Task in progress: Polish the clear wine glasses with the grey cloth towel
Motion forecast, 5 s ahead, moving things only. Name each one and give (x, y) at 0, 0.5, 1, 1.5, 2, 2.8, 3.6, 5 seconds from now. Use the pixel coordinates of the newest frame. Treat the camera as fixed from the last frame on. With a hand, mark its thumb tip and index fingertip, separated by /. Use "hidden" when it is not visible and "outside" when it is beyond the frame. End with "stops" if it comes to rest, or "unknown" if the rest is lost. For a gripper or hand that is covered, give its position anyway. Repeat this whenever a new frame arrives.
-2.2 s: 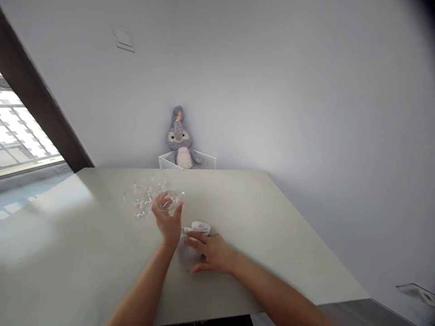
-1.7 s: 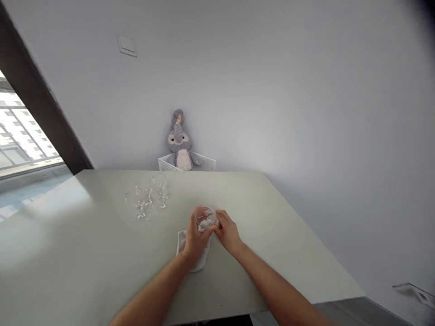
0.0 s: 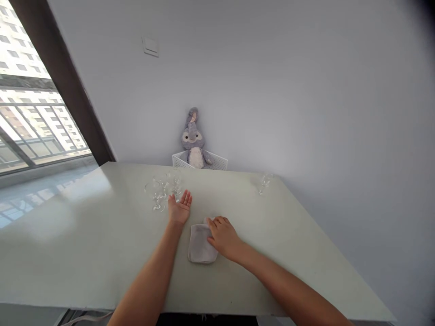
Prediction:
grey cloth towel: (203, 244) (221, 217) (225, 216) (222, 225) (220, 227) (219, 234) (218, 227) (225, 208)
clear wine glass: (175, 190) (182, 190) (208, 204) (216, 209) (217, 214) (215, 213) (217, 213) (208, 213)
left hand: (171, 194)/(176, 192) (180, 192)/(183, 194) (212, 205)/(208, 199) (219, 214)/(217, 205) (214, 207)/(218, 206) (217, 212)/(217, 203) (211, 210)/(215, 204) (211, 214)/(210, 215)
right hand: (207, 237)/(205, 221) (232, 209)/(231, 210) (223, 215)/(222, 202) (220, 221)/(218, 214) (217, 228)/(217, 228) (224, 215)/(217, 220) (217, 222)/(216, 224) (220, 224)/(215, 217)

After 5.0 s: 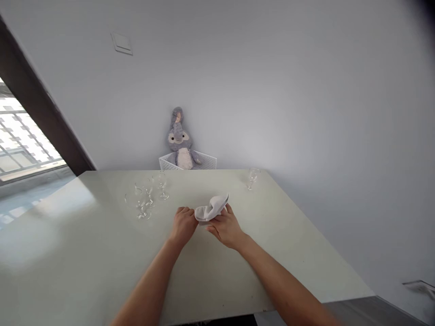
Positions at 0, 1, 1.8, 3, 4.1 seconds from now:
grey cloth towel: (212, 209) (214, 211) (199, 235) (199, 235) (222, 209)
clear wine glass: (196, 216) (209, 211) (193, 210) (259, 188) (257, 186)
clear wine glass: (163, 188) (163, 188) (163, 188) (163, 188) (188, 183)
left hand: (200, 216)/(199, 218) (210, 220)/(212, 206) (202, 215)/(189, 202) (166, 196)/(166, 196) (182, 185)/(183, 183)
right hand: (208, 227)/(203, 220) (211, 216)/(207, 209) (208, 222)/(207, 211) (258, 203)/(258, 204) (228, 187)/(230, 195)

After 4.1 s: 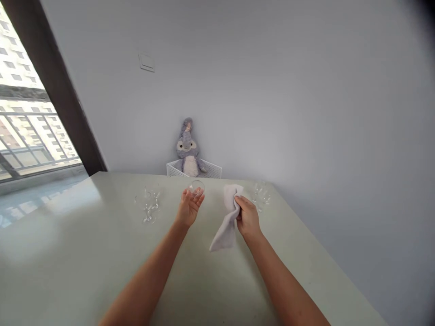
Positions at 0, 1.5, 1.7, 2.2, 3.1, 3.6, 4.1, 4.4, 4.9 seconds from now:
grey cloth towel: (228, 218) (214, 232) (214, 232) (212, 232) (209, 235) (216, 223) (226, 237) (243, 215) (216, 218)
clear wine glass: (196, 190) (213, 219) (213, 218) (212, 218) (213, 218) (211, 217) (220, 231) (213, 222) (210, 214)
left hand: (189, 191)/(191, 190) (210, 226)/(211, 213) (210, 227)/(212, 214) (209, 223)/(211, 209) (208, 220)/(210, 210) (204, 219)/(206, 211) (216, 236)/(216, 235) (210, 228)/(209, 230) (207, 221)/(207, 207)
right hand: (235, 197)/(236, 205) (220, 226)/(216, 221) (219, 229)/(213, 221) (218, 226)/(214, 224) (217, 222)/(211, 222) (215, 225)/(213, 227) (233, 241)/(230, 242) (242, 238)/(235, 219) (224, 211)/(217, 211)

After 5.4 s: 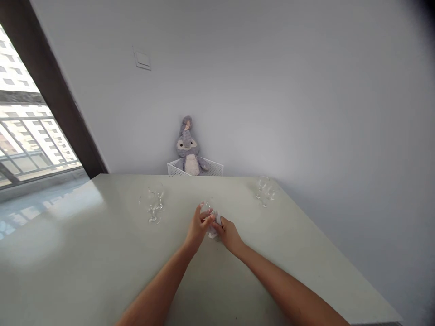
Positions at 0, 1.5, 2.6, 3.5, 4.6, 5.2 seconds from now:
grey cloth towel: (215, 225) (215, 248) (215, 248) (210, 242) (236, 221) (223, 236)
clear wine glass: (207, 211) (276, 204) stops
clear wine glass: (149, 205) (149, 205) (149, 205) (147, 207) (205, 210) (209, 218)
left hand: (213, 216)/(208, 205) (208, 215)/(201, 207) (160, 222)/(158, 223) (138, 213)/(146, 213) (197, 211)/(195, 205) (208, 216)/(205, 210)
right hand: (214, 221)/(214, 223) (272, 212)/(272, 220) (235, 264)/(231, 264) (218, 260)/(208, 252) (242, 217)/(234, 219) (225, 219)/(219, 217)

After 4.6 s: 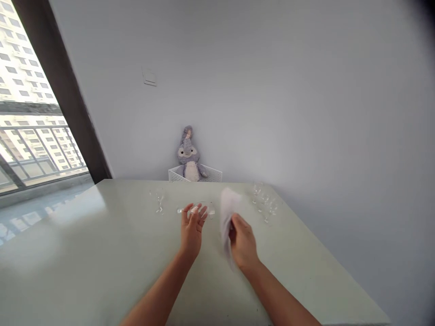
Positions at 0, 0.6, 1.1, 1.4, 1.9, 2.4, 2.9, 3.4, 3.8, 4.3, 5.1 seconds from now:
grey cloth towel: (228, 220) (217, 236) (214, 230) (219, 225) (217, 227) (217, 249) (234, 248) (238, 233) (230, 214) (220, 227) (206, 247)
clear wine glass: (202, 211) (205, 218) (209, 217) (212, 218) (212, 221) (215, 227) (231, 233) (221, 236) (224, 223) (212, 217) (252, 228)
left hand: (194, 211)/(193, 206) (205, 217)/(202, 212) (203, 214)/(205, 210) (212, 216)/(215, 211) (212, 219)/(218, 212) (214, 236)/(219, 221) (218, 242)/(222, 226) (212, 239)/(213, 239) (216, 228)/(218, 215) (220, 223)/(213, 211) (250, 245)/(239, 213)
right hand: (234, 216)/(227, 218) (220, 219)/(215, 218) (217, 228)/(213, 218) (215, 233)/(211, 231) (216, 229)/(213, 232) (225, 234)/(215, 239) (232, 239)/(228, 242) (239, 256)/(230, 236) (241, 214)/(229, 213) (217, 230)/(215, 228) (246, 234)/(242, 235)

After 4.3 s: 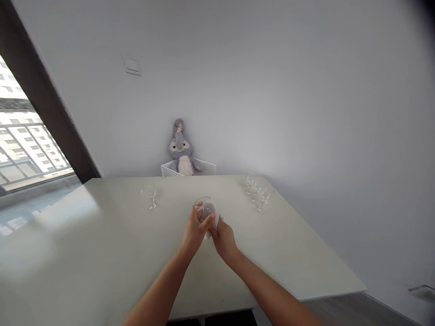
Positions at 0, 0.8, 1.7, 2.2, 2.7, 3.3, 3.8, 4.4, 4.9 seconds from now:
grey cloth towel: (211, 218) (197, 240) (197, 240) (196, 239) (216, 206) (196, 211) (200, 223) (197, 214) (205, 218)
clear wine glass: (204, 209) (244, 217) (275, 208) (271, 206) stops
clear wine glass: (149, 197) (149, 197) (149, 197) (151, 194) (172, 190) (192, 204) (195, 205) (195, 206) (202, 214)
left hand: (213, 215)/(205, 203) (241, 233)/(230, 204) (148, 213)/(147, 213) (141, 196)/(151, 198) (164, 188)/(163, 188) (190, 204)/(188, 200) (194, 208)/(191, 200) (197, 210)/(194, 200) (198, 210)/(205, 206)
right hand: (210, 221)/(208, 220) (239, 223)/(235, 224) (275, 218)/(278, 223) (201, 257)/(194, 247) (222, 201)/(226, 211) (200, 216)/(197, 204) (210, 209)/(205, 207) (200, 217)/(197, 210) unknown

